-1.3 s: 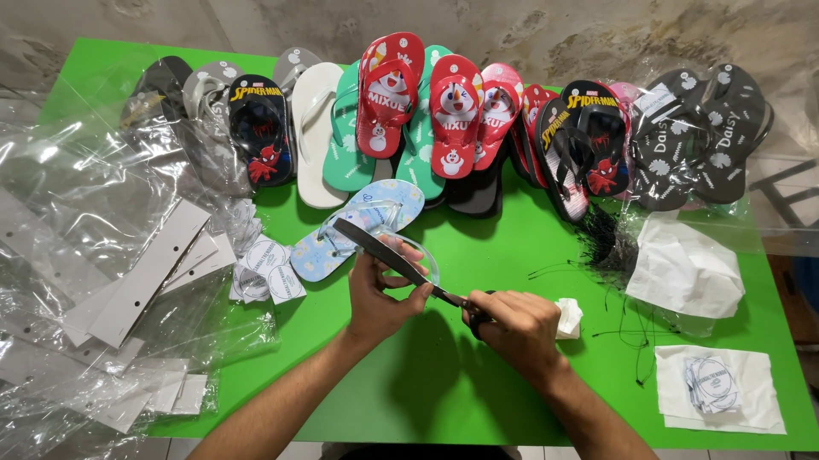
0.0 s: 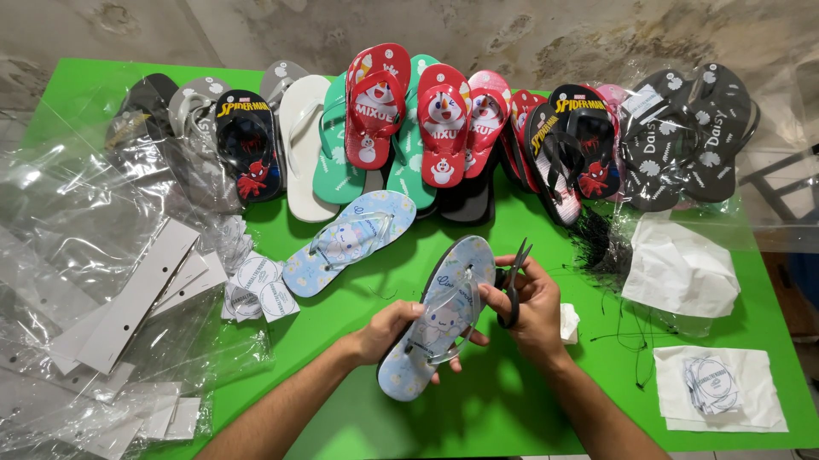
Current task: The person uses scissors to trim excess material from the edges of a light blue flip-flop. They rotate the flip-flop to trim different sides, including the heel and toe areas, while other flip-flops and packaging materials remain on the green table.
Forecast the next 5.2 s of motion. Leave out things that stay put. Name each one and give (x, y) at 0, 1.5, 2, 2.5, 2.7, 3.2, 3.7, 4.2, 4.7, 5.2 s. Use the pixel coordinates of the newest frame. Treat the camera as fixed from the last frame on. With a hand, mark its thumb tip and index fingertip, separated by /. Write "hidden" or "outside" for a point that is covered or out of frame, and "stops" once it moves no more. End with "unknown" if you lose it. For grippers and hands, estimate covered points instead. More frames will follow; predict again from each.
light blue flip-flop: (439, 317) (451, 309) (464, 303) (459, 296) (461, 298) (462, 290) (470, 284) (468, 283) (434, 249) (388, 234)
black-handled scissors: (513, 281) (530, 273) (547, 267) (540, 264) (541, 262) (545, 261) (545, 263) (542, 265) (523, 272) (471, 319)
left hand: (424, 309)/(474, 314) (426, 301)/(477, 313) (421, 336)/(480, 305) (433, 296)/(473, 297) (428, 312)/(476, 298) (427, 311)/(474, 288) (451, 337)/(464, 287) (447, 338)/(462, 289) (419, 299)/(428, 256) (425, 282)/(395, 242)
right hand: (482, 289)/(495, 263) (502, 279)/(520, 263) (510, 266)/(535, 255) (502, 263)/(527, 252) (506, 261)/(530, 251) (509, 258)/(533, 251) (509, 259)/(536, 251) (508, 261)/(536, 251) (488, 279)/(505, 261) (450, 339)/(455, 321)

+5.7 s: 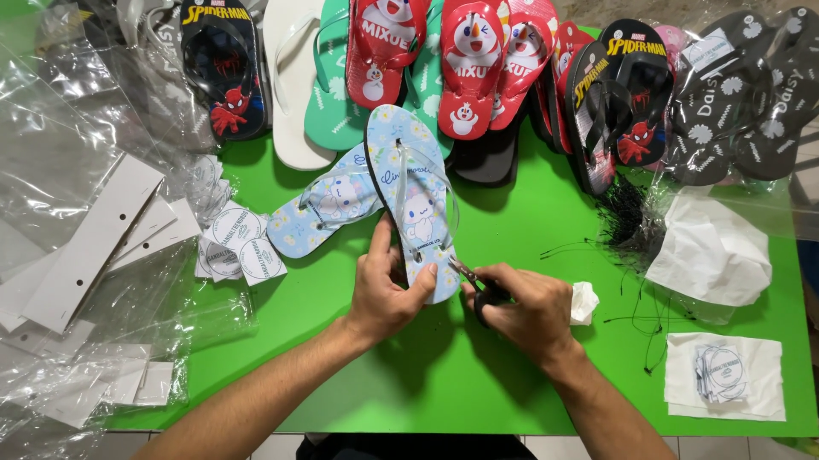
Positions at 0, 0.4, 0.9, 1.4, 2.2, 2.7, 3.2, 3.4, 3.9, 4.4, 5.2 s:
light blue flip-flop: (412, 202) (412, 202) (415, 204) (417, 204) (417, 205) (419, 203) (427, 209) (425, 217) (436, 240) (440, 347) (402, 329)
black-handled scissors: (477, 284) (475, 281) (475, 281) (479, 281) (477, 281) (486, 282) (516, 277) (530, 271) (560, 262) (537, 260) (510, 287)
left hand: (430, 268)/(407, 209) (434, 270)/(407, 209) (438, 272)/(410, 210) (438, 275)/(411, 211) (439, 275)/(410, 211) (439, 277)/(411, 212) (456, 278)/(436, 222) (466, 298)/(452, 229) (450, 313)/(472, 287) (414, 319)/(456, 311) (425, 314)/(444, 294)
right hand: (467, 292)/(477, 277) (477, 292)/(481, 279) (489, 297)/(480, 274) (494, 295)/(487, 280) (491, 292)/(482, 278) (493, 292)/(489, 276) (477, 286)/(498, 264) (485, 280)/(509, 258) (518, 279)/(535, 250) (502, 279)/(515, 251) (485, 290)/(498, 272)

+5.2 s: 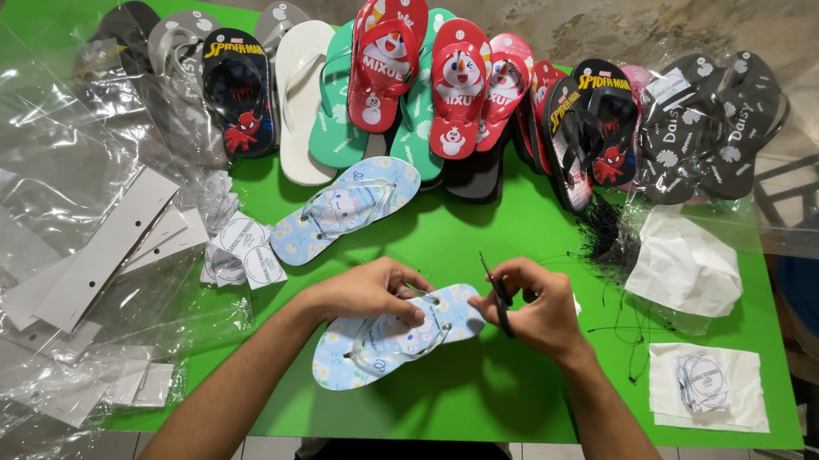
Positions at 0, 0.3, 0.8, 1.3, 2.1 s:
black-handled scissors: (498, 295) (488, 323) (471, 318) (469, 321) (465, 324)
left hand: (419, 321)/(437, 303) (414, 319)/(432, 304) (420, 296)/(415, 293) (422, 305)/(423, 305) (416, 308)/(410, 311)
right hand: (475, 299)/(487, 281) (464, 345)/(481, 315) (463, 343)/(498, 322) (474, 332)/(485, 323) (455, 358)/(487, 327)

